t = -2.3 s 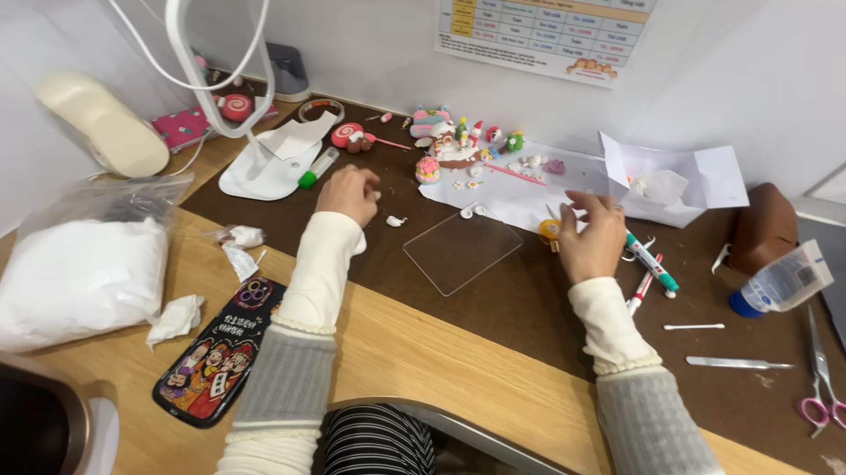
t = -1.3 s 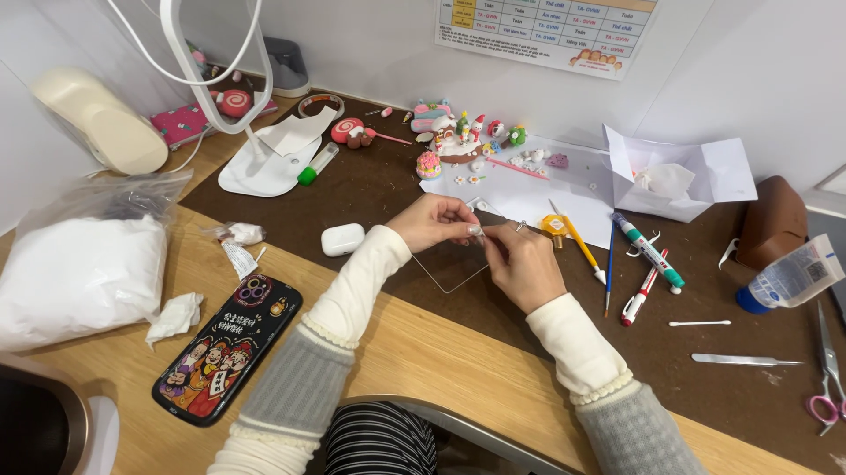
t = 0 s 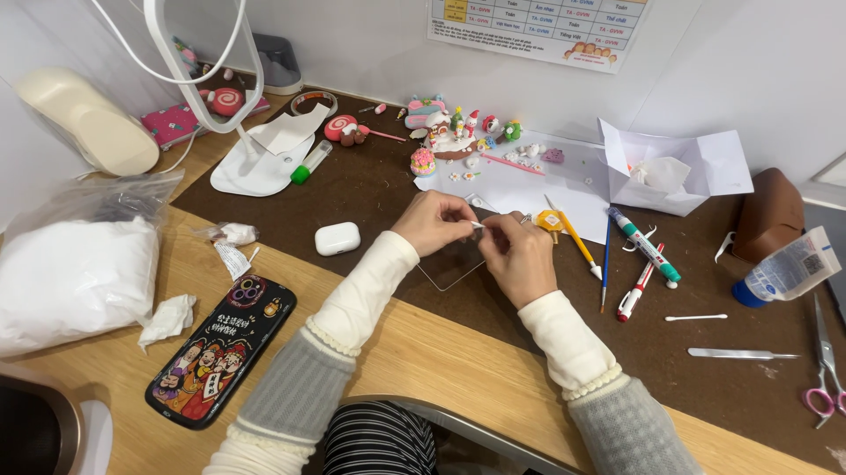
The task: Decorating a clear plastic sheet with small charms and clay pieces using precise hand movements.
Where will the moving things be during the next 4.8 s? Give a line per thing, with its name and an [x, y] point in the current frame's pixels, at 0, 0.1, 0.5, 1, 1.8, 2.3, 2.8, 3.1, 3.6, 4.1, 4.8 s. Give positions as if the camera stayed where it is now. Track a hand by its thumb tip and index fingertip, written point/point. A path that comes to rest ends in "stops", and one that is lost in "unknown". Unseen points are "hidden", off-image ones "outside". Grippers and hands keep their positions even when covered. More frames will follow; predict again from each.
white clay lump: [476, 226] [458, 214] [396, 202] [472, 214] [472, 219] [431, 211] [391, 204] [391, 204] [391, 204] [391, 204] [458, 212]
small round white clay piece: hidden hidden hidden hidden hidden [501, 215] [481, 211] [470, 204] [479, 212] hidden hidden
left hand: [471, 230]/[475, 228] [460, 220]/[461, 214] [401, 208]/[398, 205] [473, 216]/[476, 205] [467, 226]/[477, 209] [455, 197]/[458, 176] [480, 211]/[490, 203] [471, 205]/[467, 201] [477, 210]/[478, 209] [475, 194]/[472, 230] [455, 214]/[465, 210]
right hand: [487, 232]/[485, 227] [500, 227]/[498, 221] [499, 220]/[497, 221] [483, 224]/[483, 207] [491, 222]/[485, 216] [500, 217]/[498, 215] [500, 210]/[486, 212] [511, 212]/[500, 209] [493, 219]/[494, 204] [483, 230]/[481, 220] [486, 226]/[478, 214]

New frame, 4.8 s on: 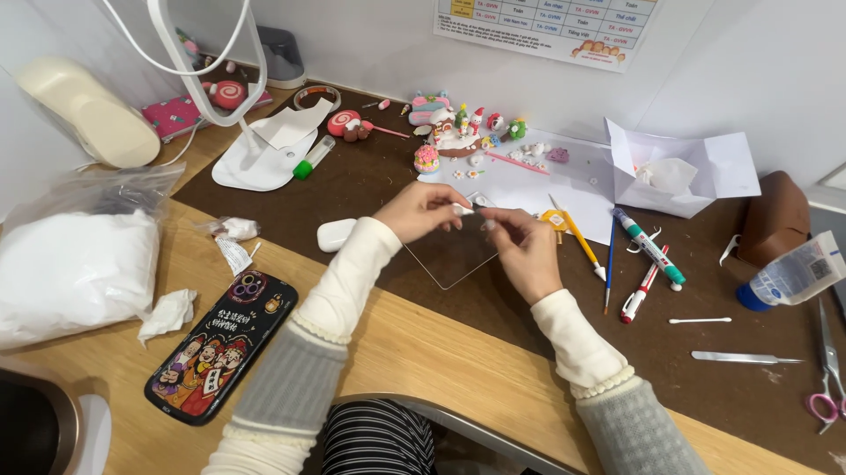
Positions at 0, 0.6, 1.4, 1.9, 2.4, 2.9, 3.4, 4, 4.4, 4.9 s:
white clay lump: [463, 210] [470, 224] [392, 194] stops
left hand: [459, 212]/[470, 208] [468, 227]/[475, 215] [394, 201]/[396, 192] [516, 229]/[513, 201] [419, 218]/[392, 169] [442, 248]/[418, 231] stops
right hand: [490, 225]/[483, 213] [480, 234]/[476, 231] [495, 222]/[490, 215] [526, 196]/[516, 224] [458, 248]/[455, 243] [468, 261]/[475, 234] [479, 242]/[487, 221] [471, 253]/[469, 228] [478, 239]/[484, 218] [466, 260]/[475, 239]

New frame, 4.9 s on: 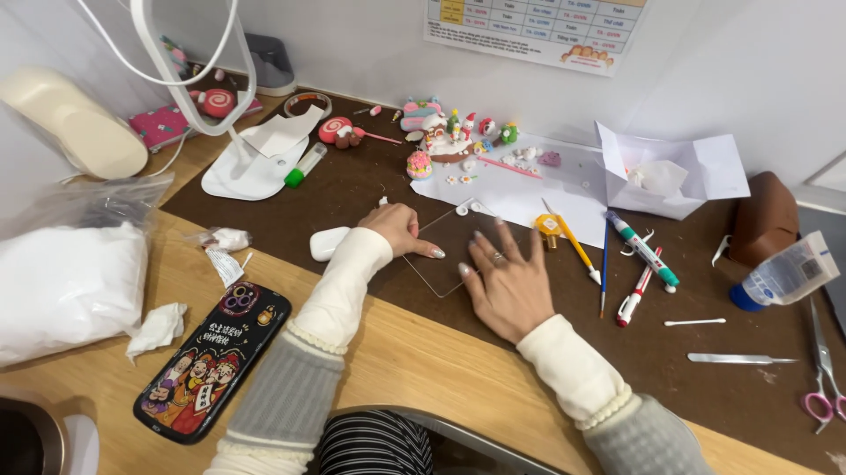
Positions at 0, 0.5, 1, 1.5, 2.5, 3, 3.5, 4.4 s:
small orange bottle with gold cap: [547, 227] [547, 227] [547, 227] [547, 227] [547, 227] [547, 227] [544, 226] [490, 223]
left hand: [439, 256]/[413, 243] [438, 254]/[412, 243] [438, 255]/[412, 242] [438, 256]/[412, 242] [438, 254]/[413, 241] [439, 244]/[416, 228] [471, 264]/[474, 249] [481, 247]/[490, 216]
right hand: [460, 266]/[468, 245] [464, 239]/[475, 221] [454, 257]/[458, 234] [474, 255]/[479, 245] [454, 267]/[462, 241] [474, 260]/[475, 235] [549, 220]/[568, 210] [487, 225]/[493, 216]

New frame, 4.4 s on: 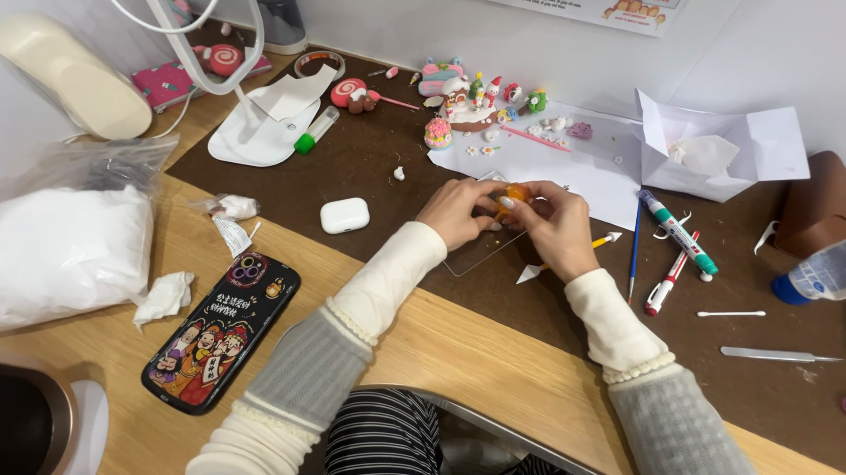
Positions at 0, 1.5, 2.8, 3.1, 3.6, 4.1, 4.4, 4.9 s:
small orange bottle with gold cap: [512, 199] [511, 198] [505, 203] [530, 193] [512, 205] [507, 204] [517, 203] [532, 201]
small round white clay piece: hidden hidden [498, 224] [508, 208] [496, 222] [496, 223] [498, 221] [515, 200]
left hand: [499, 225]/[510, 192] [487, 231]/[505, 195] [484, 225]/[503, 194] [494, 201]/[503, 186] [481, 176]/[482, 186] [476, 182]/[480, 189] [476, 181]/[480, 188] [484, 180]/[486, 192]
right hand: [508, 202]/[514, 192] [501, 202]/[509, 195] [498, 208]/[503, 196] [531, 189]/[535, 179] [501, 206]/[512, 188] [496, 209]/[501, 192] [511, 202]/[519, 187] [534, 184]/[530, 194]

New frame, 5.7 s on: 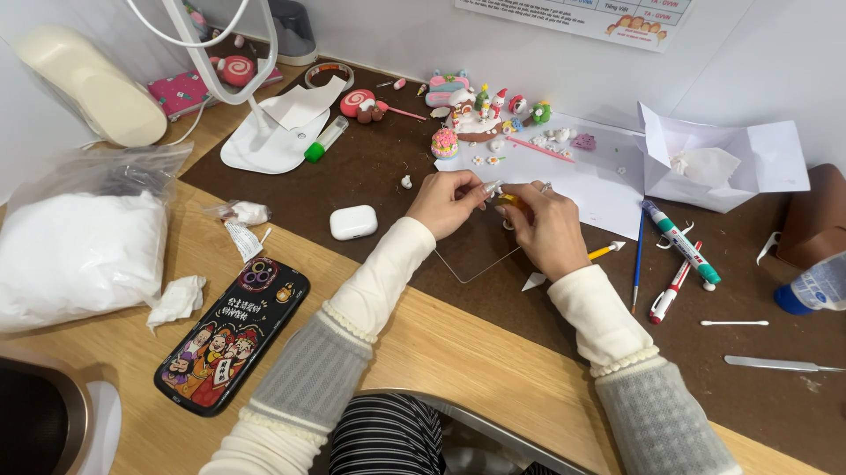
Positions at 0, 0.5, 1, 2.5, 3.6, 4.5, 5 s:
white clay lump: [406, 181] [406, 181] [406, 181] [406, 181] [406, 181] [418, 172] [500, 199]
small orange bottle with gold cap: [512, 203] [538, 189] [526, 190] [557, 178] [555, 183] [594, 217] [599, 214]
small round white clay piece: [508, 224] [526, 198] [511, 210] [494, 198] [474, 197] stops
left hand: [486, 189]/[486, 197] [487, 185]/[487, 193] [485, 180]/[487, 190] [495, 185]/[502, 186] [465, 192]/[477, 183] [419, 171]/[423, 165] [493, 212]/[498, 184]
right hand: [502, 205]/[501, 189] [552, 181]/[542, 167] [525, 186]/[531, 169] [566, 173]/[574, 164] [561, 177]/[569, 169] [602, 209]/[608, 193] [503, 220]/[499, 205]

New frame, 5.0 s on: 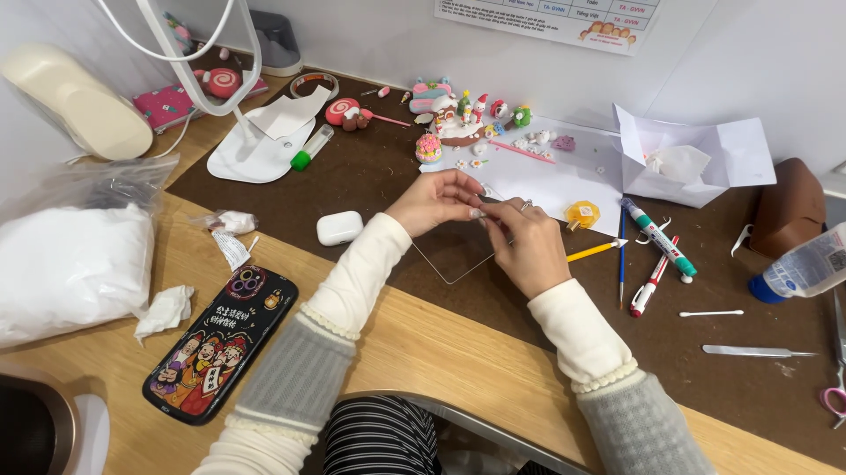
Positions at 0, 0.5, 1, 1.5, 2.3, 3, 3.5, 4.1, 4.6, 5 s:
white clay lump: [481, 202] [479, 211] [478, 213] [480, 209] [444, 213] stops
left hand: [476, 215]/[481, 188] [477, 214]/[475, 190] [479, 217]/[483, 219] [479, 211]/[484, 215] [443, 215]/[446, 210] stops
right hand: [486, 222]/[481, 208] [487, 221]/[485, 209] [489, 218]/[488, 212] [494, 214]/[492, 209] [482, 232]/[475, 228] [472, 269]/[478, 235] [469, 250]/[470, 221] [464, 251]/[468, 225] [459, 265]/[459, 241] [475, 244]/[480, 222]

